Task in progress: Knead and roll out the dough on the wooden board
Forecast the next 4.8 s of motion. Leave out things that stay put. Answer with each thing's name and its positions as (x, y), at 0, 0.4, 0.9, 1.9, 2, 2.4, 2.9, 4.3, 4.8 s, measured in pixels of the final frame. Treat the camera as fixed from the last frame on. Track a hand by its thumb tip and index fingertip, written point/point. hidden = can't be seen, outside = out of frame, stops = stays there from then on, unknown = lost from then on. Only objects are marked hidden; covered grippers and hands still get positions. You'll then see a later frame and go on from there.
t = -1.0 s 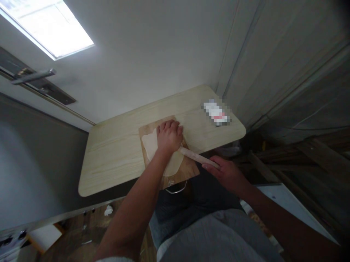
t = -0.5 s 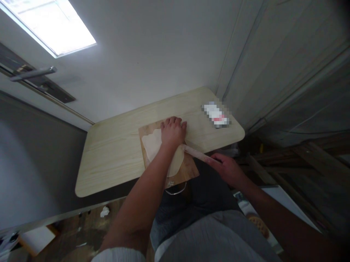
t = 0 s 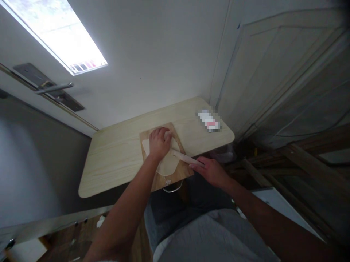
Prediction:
wooden rolling pin: (183, 157) (184, 154) (186, 151) (184, 148) (184, 148) (186, 146) (183, 145) (174, 144) (174, 142)
left hand: (171, 133)/(171, 132) (175, 131)/(174, 129) (178, 127)/(176, 126) (175, 127)/(173, 125) (175, 126)/(174, 125) (178, 123)/(174, 121) (172, 122)/(171, 122) (165, 131)/(164, 126) (165, 126)/(164, 125)
right hand: (192, 165)/(198, 170) (196, 160)/(197, 161) (199, 153)/(200, 157) (194, 154)/(198, 157) (195, 153)/(198, 157) (196, 147)/(200, 153) (194, 150)/(200, 154) (185, 138)/(188, 141) (182, 139)/(189, 143)

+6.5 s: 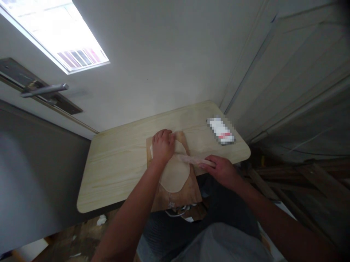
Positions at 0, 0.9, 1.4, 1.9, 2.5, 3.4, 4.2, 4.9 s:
wooden rolling pin: (187, 159) (182, 168) (181, 163) (181, 167) (169, 172) (168, 172) (168, 168) (167, 164)
left hand: (173, 135)/(172, 134) (170, 150)/(167, 143) (168, 142)/(165, 139) (166, 155)/(164, 150) (159, 172)/(156, 166) (150, 174)/(152, 173) (150, 166)/(150, 174) (148, 160)/(150, 167)
right hand: (201, 165)/(205, 167) (198, 167)/(201, 164) (196, 157)/(199, 157) (196, 166)/(199, 161) (175, 160)/(177, 153) (156, 163)/(159, 150) (154, 156)/(159, 145) (152, 148)/(158, 141)

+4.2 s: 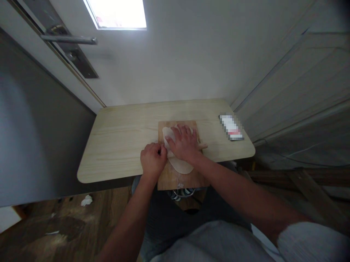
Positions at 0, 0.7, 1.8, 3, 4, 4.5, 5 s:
wooden rolling pin: (179, 151) (178, 147) (178, 145) (175, 140) (176, 133) stops
left hand: (163, 146)/(161, 154) (160, 141)/(160, 148) (171, 146)/(171, 146) (172, 131)/(168, 123) (171, 124)/(168, 124) (169, 120)/(166, 122) (172, 124)/(169, 123)
right hand: (168, 138)/(173, 129) (167, 130)/(172, 125) (169, 123)/(174, 122) (176, 127)/(178, 119) (175, 118)/(181, 120) (175, 113)/(180, 118) (176, 112)/(180, 118)

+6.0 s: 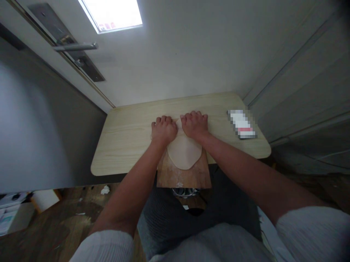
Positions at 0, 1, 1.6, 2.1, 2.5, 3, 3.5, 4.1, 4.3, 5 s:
wooden rolling pin: (179, 128) (178, 122) (177, 119) (177, 117) (179, 122) (180, 123) (179, 117) (179, 118) (179, 122) (181, 130)
left hand: (174, 122)/(172, 121) (173, 115)/(170, 118) (172, 109)/(168, 115) (174, 104)/(170, 112) (173, 113)/(171, 116) (173, 113)/(172, 116) (173, 111)/(171, 115) (174, 111)/(172, 113) (174, 113)/(172, 112) (180, 122)/(177, 116)
right hand: (183, 116)/(187, 119) (177, 108)/(186, 115) (175, 103)/(186, 111) (177, 99)/(186, 108) (182, 102)/(187, 109) (183, 108)/(187, 113) (182, 105)/(186, 111) (183, 107)/(187, 108) (184, 110)/(187, 107) (187, 121)/(192, 112)

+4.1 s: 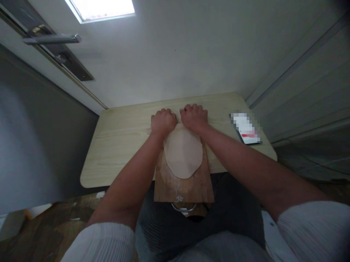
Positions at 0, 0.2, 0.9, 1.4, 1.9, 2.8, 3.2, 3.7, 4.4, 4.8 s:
wooden rolling pin: (179, 122) (179, 127) (180, 136) (183, 144) (184, 151) (178, 138) (179, 135) (185, 131) (187, 131) (189, 132)
left hand: (173, 114)/(170, 116) (173, 116)/(171, 115) (180, 128)/(176, 120) (183, 142)/(178, 130) (185, 160)/(182, 144) (164, 161)/(161, 151) (178, 162)/(169, 151) (191, 175)/(189, 168) (178, 171)/(182, 165) (178, 166)/(179, 160)
right hand: (183, 110)/(187, 111) (184, 113)/(187, 110) (187, 127)/(193, 116) (190, 141)/(197, 127) (194, 159)/(200, 142) (189, 144)/(191, 138) (190, 140)/(191, 133) (195, 138)/(196, 133) (196, 141)/(198, 136) (196, 140)/(198, 136)

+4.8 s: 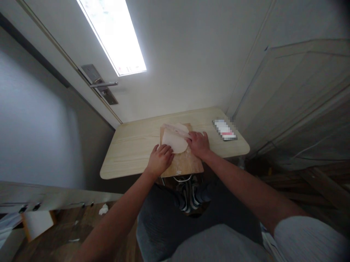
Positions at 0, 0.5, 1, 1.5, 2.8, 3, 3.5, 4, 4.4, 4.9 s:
wooden rolling pin: (181, 133) (179, 131) (173, 136) (173, 137) (175, 139) (176, 139) (175, 140) (175, 142) stops
left hand: (173, 155)/(174, 152) (178, 161)/(180, 157) (179, 159)/(182, 155) (173, 147)/(173, 144) (167, 129)/(163, 124) (167, 130)/(163, 125) (167, 132)/(164, 127) (168, 135)/(164, 130) (167, 138)/(162, 132) (169, 143)/(166, 141)
right hand: (186, 139)/(188, 136) (186, 137)/(187, 134) (181, 138)/(180, 133) (180, 136)/(181, 133) (180, 127)/(185, 121) (181, 128)/(185, 122) (181, 132)/(185, 126) (182, 135)/(186, 127) (182, 138)/(187, 130) (182, 138)/(186, 131)

